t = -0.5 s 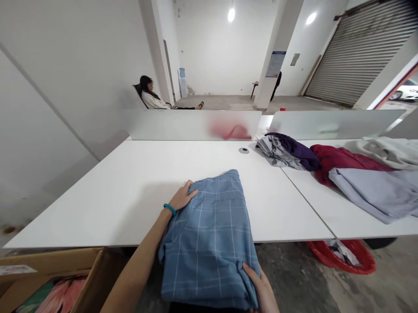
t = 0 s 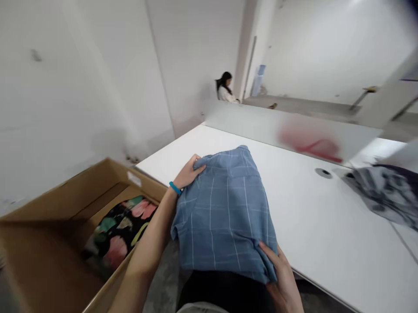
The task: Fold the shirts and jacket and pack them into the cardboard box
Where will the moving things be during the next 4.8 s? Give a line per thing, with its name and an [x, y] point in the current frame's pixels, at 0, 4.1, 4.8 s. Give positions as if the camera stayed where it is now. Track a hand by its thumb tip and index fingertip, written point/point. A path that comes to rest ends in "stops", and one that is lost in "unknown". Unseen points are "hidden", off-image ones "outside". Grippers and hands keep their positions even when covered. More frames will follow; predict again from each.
blue checked shirt: [224, 213] hidden [147, 212]
grey button-up shirt: [387, 193] [268, 178] [251, 206]
left hand: [206, 166]/[201, 165] [231, 178]/[229, 175] [243, 216]/[237, 206]
right hand: [259, 239]/[256, 228] [345, 227]/[331, 225] [298, 233]/[292, 222]

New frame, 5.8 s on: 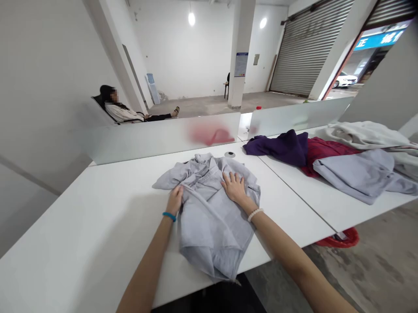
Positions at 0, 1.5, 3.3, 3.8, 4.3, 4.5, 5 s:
grey button-up shirt: [208, 209] [201, 217] [194, 228] [197, 226] [194, 240] [193, 232] [200, 236]
left hand: [188, 186]/[186, 183] [159, 173]/[158, 178] [126, 274]/[122, 262] unknown
right hand: [222, 183]/[224, 173] [257, 225]/[252, 227] [279, 182]/[278, 176] [283, 174]/[286, 175] [249, 241]/[231, 232] [271, 224]/[254, 215] [288, 250]/[286, 255]

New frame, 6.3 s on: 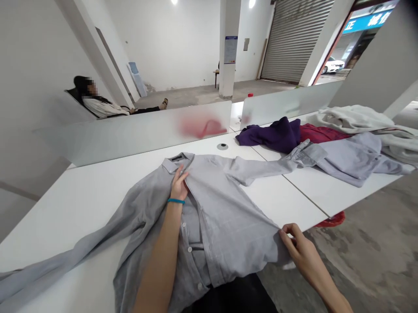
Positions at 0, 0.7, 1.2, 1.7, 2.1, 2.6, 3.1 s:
grey button-up shirt: [195, 222] [196, 226] [194, 226] [197, 225] [193, 217] [190, 204] [192, 200]
left hand: [190, 172]/[187, 165] [185, 173]/[186, 171] [190, 179]/[192, 171] [184, 181]/[183, 172] [182, 172]/[181, 165] [181, 167]/[183, 161] [184, 166]/[186, 162]
right hand: [278, 231]/[281, 236] [283, 242]/[290, 250] [276, 231]/[275, 227] [188, 170]/[183, 166] [181, 163]/[181, 157] [183, 154]/[181, 153] [176, 147]/[177, 148]

